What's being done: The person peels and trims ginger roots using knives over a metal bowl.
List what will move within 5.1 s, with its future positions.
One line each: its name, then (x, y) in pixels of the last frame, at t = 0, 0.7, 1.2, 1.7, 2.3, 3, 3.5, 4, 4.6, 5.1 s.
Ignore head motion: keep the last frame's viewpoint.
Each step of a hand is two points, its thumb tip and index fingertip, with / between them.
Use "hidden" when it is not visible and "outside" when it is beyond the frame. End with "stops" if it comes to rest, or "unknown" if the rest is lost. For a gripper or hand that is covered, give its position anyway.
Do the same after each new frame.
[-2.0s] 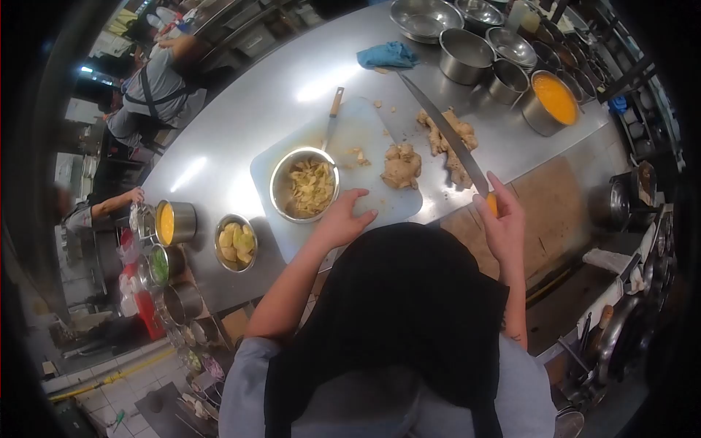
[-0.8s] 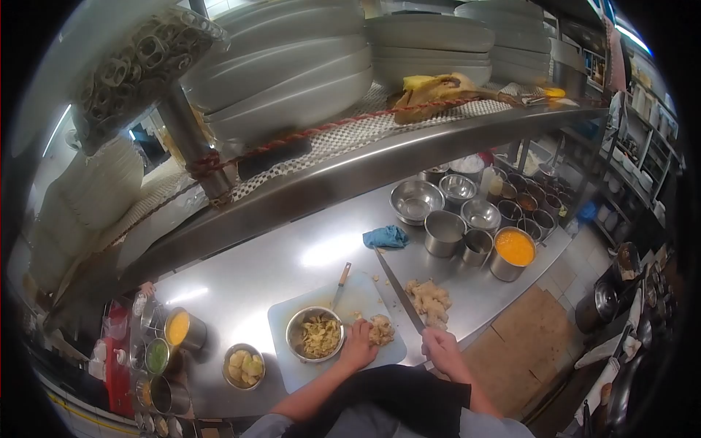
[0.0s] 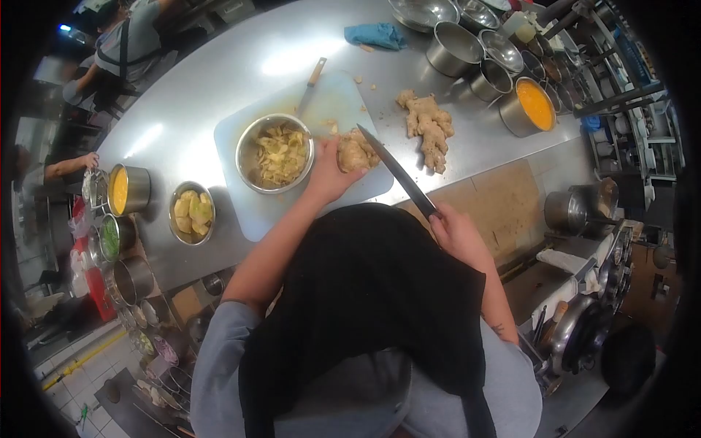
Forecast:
large knife with orange handle: (403, 178) (405, 189) (403, 182) (396, 194) (395, 200) (393, 199) (399, 208) (397, 204) (395, 199) (417, 204)
small knobby ginger piece: hidden hidden hidden hidden hidden hidden hidden hidden (340, 145) (327, 121)
left hand: (364, 171)/(335, 136) (355, 160)/(330, 147) (350, 148)/(340, 148) (351, 160)/(340, 163) (352, 162)/(340, 164) (352, 162)/(339, 164) (403, 182)/(395, 164) (413, 188)/(415, 170) (352, 176)/(354, 155) (334, 126)/(335, 108)
right hand: (434, 219)/(431, 206) (440, 238)/(431, 202) (436, 229)/(430, 196) (438, 243)/(422, 205) (434, 250)/(417, 212) (430, 251)/(416, 211) (419, 251)/(407, 207) (411, 248)/(403, 208) (438, 249)/(423, 209) (450, 250)/(438, 211)

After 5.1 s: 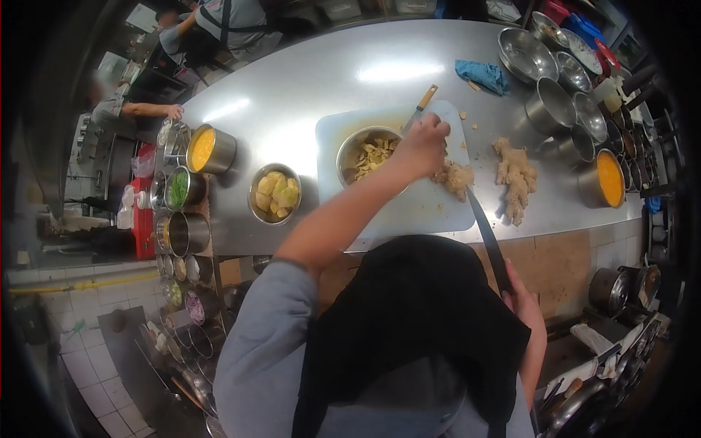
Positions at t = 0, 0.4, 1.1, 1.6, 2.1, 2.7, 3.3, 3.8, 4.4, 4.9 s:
large knife with orange handle: (492, 249) (506, 236) (512, 210) (483, 232) (477, 234) (458, 211) (508, 191) (511, 208) (496, 192) (445, 186)
plump unpeeled ginger root: (456, 180) (456, 180) (442, 202) (447, 201) (446, 198) (445, 199) (442, 198) (442, 198) (423, 203) (383, 197)
small knobby ginger piece: (428, 147) (423, 131) stops
small knobby ginger piece: hidden hidden hidden hidden (464, 190) (464, 190) (463, 185) (440, 147) stops
left hand: (439, 156)/(443, 139) (464, 186)/(478, 166) (446, 201)/(439, 191) (441, 210)/(426, 188) (441, 206)/(426, 184) (437, 209)/(424, 181) (461, 206)/(469, 190) (438, 203)/(458, 188) (407, 194)/(424, 182) (367, 186)/(386, 180)
right hand: (507, 299)/(508, 261) (510, 290)/(521, 253) (514, 263)/(525, 229) (500, 284)/(502, 247) (498, 288)/(494, 248) (476, 259)/(474, 224) (502, 244)/(519, 213) (505, 259)/(516, 236) (495, 245)/(501, 222) (472, 233)/(474, 212)

